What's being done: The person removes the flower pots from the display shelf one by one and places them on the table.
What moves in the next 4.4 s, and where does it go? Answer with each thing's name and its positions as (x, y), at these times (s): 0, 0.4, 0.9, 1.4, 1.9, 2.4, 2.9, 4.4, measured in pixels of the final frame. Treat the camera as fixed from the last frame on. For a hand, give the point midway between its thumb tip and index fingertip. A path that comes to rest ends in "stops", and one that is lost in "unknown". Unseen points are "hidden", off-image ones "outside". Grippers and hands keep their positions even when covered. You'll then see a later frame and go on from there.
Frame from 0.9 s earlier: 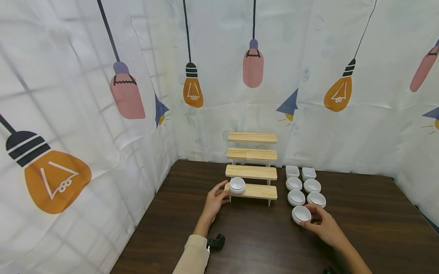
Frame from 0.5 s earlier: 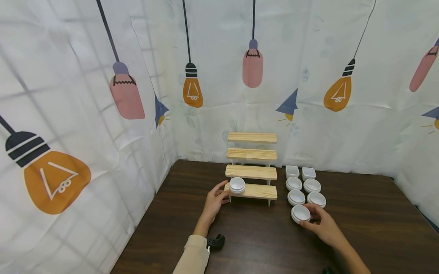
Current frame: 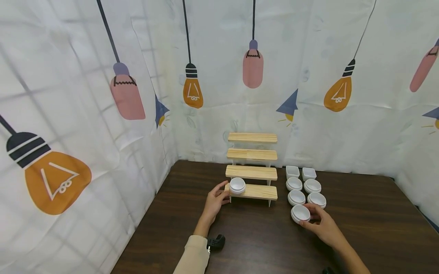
right hand: (296, 215) (297, 216) (299, 210) (284, 197) (262, 190) (247, 184) (237, 185) (231, 185)

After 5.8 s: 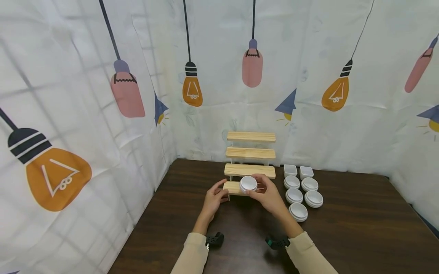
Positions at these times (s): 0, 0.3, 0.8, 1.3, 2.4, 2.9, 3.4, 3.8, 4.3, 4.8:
small round white flower pot: (248, 184) (262, 187) (281, 193) (294, 197) (321, 202) (323, 208) (320, 212) stops
right hand: (242, 185) (256, 188) (276, 194) (290, 197) (319, 204) (320, 209) (317, 213) stops

